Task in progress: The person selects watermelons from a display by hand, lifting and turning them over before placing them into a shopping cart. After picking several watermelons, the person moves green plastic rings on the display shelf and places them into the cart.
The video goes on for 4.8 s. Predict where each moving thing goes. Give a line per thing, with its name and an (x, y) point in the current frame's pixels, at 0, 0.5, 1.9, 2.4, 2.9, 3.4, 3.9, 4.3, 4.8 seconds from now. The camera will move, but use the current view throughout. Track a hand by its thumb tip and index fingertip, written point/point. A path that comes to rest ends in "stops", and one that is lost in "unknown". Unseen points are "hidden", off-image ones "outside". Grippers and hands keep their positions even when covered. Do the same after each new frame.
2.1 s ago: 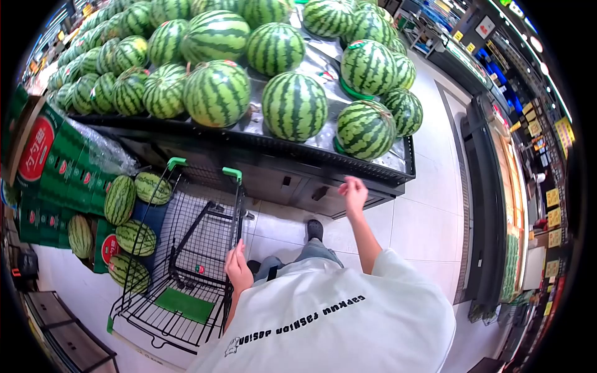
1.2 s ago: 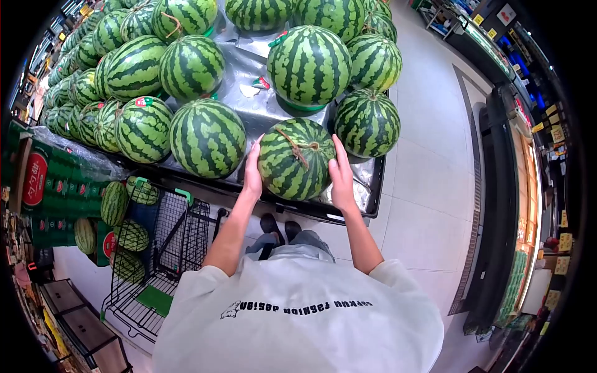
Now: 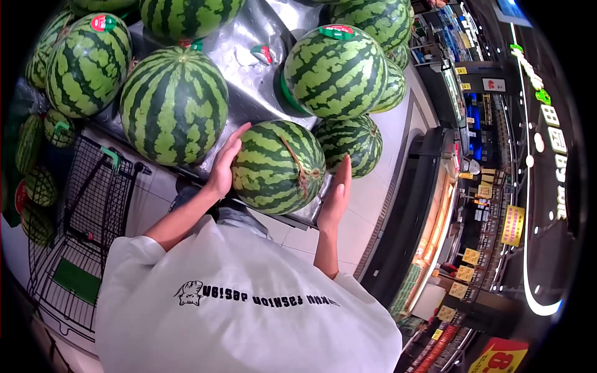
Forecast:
round striped watermelon: (173, 106) (173, 106) (166, 105) (179, 108) (182, 109) (183, 109) (183, 111) (174, 106) (185, 109)
left hand: (235, 139)/(249, 126) (235, 139)/(249, 127) (102, 96)/(131, 83) (119, 81)/(150, 72) (123, 80)/(154, 75) (127, 85)/(152, 75) (128, 90)/(150, 82) (105, 64)/(121, 30) (157, 91)/(169, 38)
right hand: (342, 182)/(348, 158) (342, 175)/(344, 148) (334, 172)/(339, 149) (209, 95)/(220, 69) (222, 70)/(239, 60) (211, 86)/(230, 67) (231, 133)/(238, 113) (229, 140)/(231, 122) (224, 140)/(229, 122)

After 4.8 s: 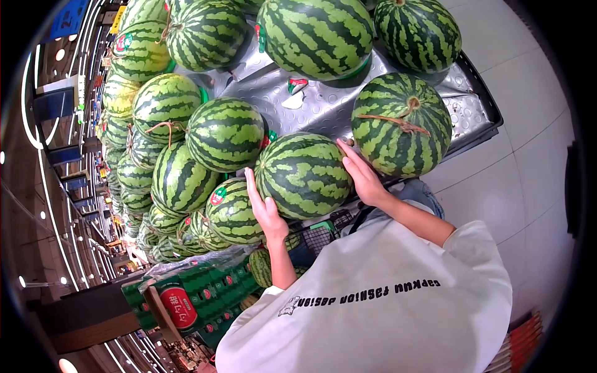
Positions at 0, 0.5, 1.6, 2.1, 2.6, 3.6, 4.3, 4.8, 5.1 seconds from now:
left hand: (263, 199)/(240, 173) (273, 195)/(252, 171) (270, 195)/(282, 176) (273, 202)/(275, 187) (364, 172)/(353, 150) (360, 156)/(369, 133) (361, 164)/(358, 145) (470, 131)/(449, 140) (432, 57)/(413, 66)
right hand: (346, 159)/(339, 142) (334, 178)/(332, 144) (288, 202)/(267, 166) (325, 177)/(304, 141) (410, 141)/(417, 85) (449, 110)/(442, 66) (436, 122)/(418, 77) (465, 20)/outside (459, 18)/outside

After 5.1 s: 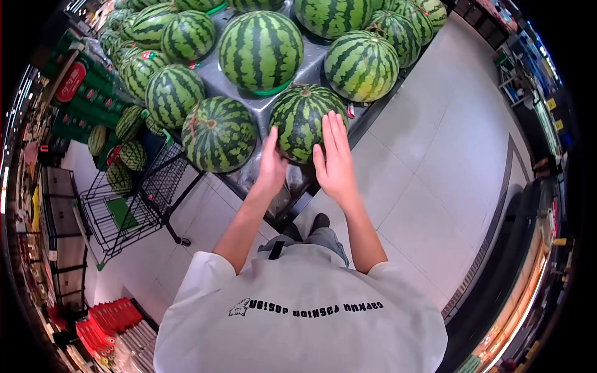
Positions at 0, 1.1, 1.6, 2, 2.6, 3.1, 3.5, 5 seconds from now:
left hand: (274, 135)/(277, 131) (275, 147)/(283, 142) (276, 162)/(281, 150) (278, 161)/(280, 149) (277, 156)/(279, 145) (283, 149)/(275, 146) (289, 150)/(266, 147) (325, 115)/(300, 93)
right hand: (319, 146)/(328, 117) (341, 110)/(333, 86) (344, 106)/(328, 77) (341, 103)/(325, 75) (334, 107)/(319, 78) (329, 112)/(313, 89) (342, 97)/(327, 97) (337, 102)/(324, 105)

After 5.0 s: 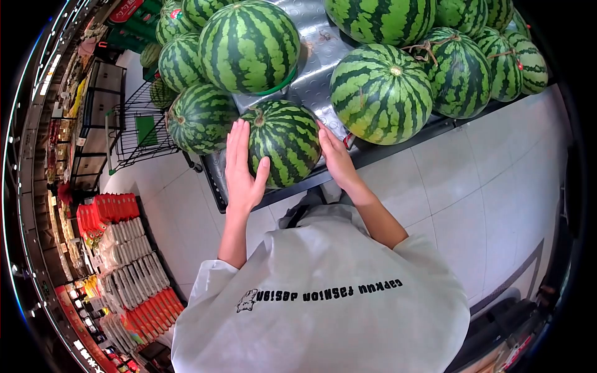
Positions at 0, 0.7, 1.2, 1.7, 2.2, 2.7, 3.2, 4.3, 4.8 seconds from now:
left hand: (267, 156)/(246, 124) (227, 136)/(227, 115) (191, 72)/(222, 65) (194, 72)/(227, 67) (200, 71)/(230, 68) (158, 145)/(173, 116) (330, 112)/(333, 106) (328, 105)/(344, 98) (314, 184)/(326, 167)
right hand: (322, 130)/(315, 124) (325, 129)/(318, 124) (275, 6)/outside (259, 3)/outside (256, 14)/(269, 2) (413, 19)/(400, 17) (438, 76)/(439, 45) (415, 107)/(419, 62) (416, 103)/(423, 62)

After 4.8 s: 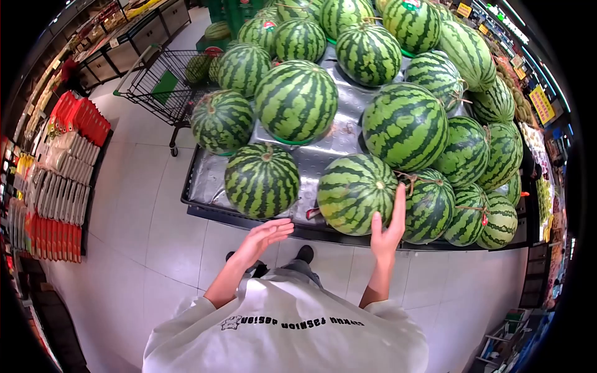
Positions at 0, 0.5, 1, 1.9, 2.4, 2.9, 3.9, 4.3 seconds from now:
left hand: (275, 226)/(288, 220) (155, 234)/(169, 227) (127, 226)/(138, 220) (156, 128)/(166, 132) (167, 84)/(175, 89) (216, 35)/(228, 36) (285, 25)/(297, 37) (285, 24)/(296, 37)
right hand: (380, 212)/(402, 188) (232, 192)/(235, 166) (158, 152)/(153, 134) (187, 98)/(186, 91) (196, 75)/(200, 72) (236, 42)/(243, 40) (298, 25)/(317, 31) (303, 24)/(324, 27)

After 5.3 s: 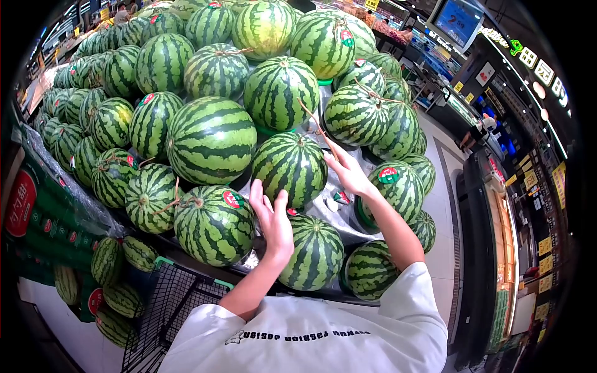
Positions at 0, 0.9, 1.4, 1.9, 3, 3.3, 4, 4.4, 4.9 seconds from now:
left hand: (282, 193)/(254, 180) (360, 107)/(324, 118) (358, 109)/(327, 117) (374, 162)/(358, 149) (338, 316)/(338, 302) (312, 340)/(315, 345) (396, 348)/(389, 357) (422, 345)/(419, 349) (433, 283)/(429, 277)
right hand: (326, 156)/(327, 138) (391, 105)/(389, 98) (386, 104)/(386, 97) (401, 125)/(402, 112) (365, 273)/(359, 264) (319, 344)/(306, 336) (402, 358)/(402, 347) (427, 352)/(430, 343) (446, 308)/(446, 301)

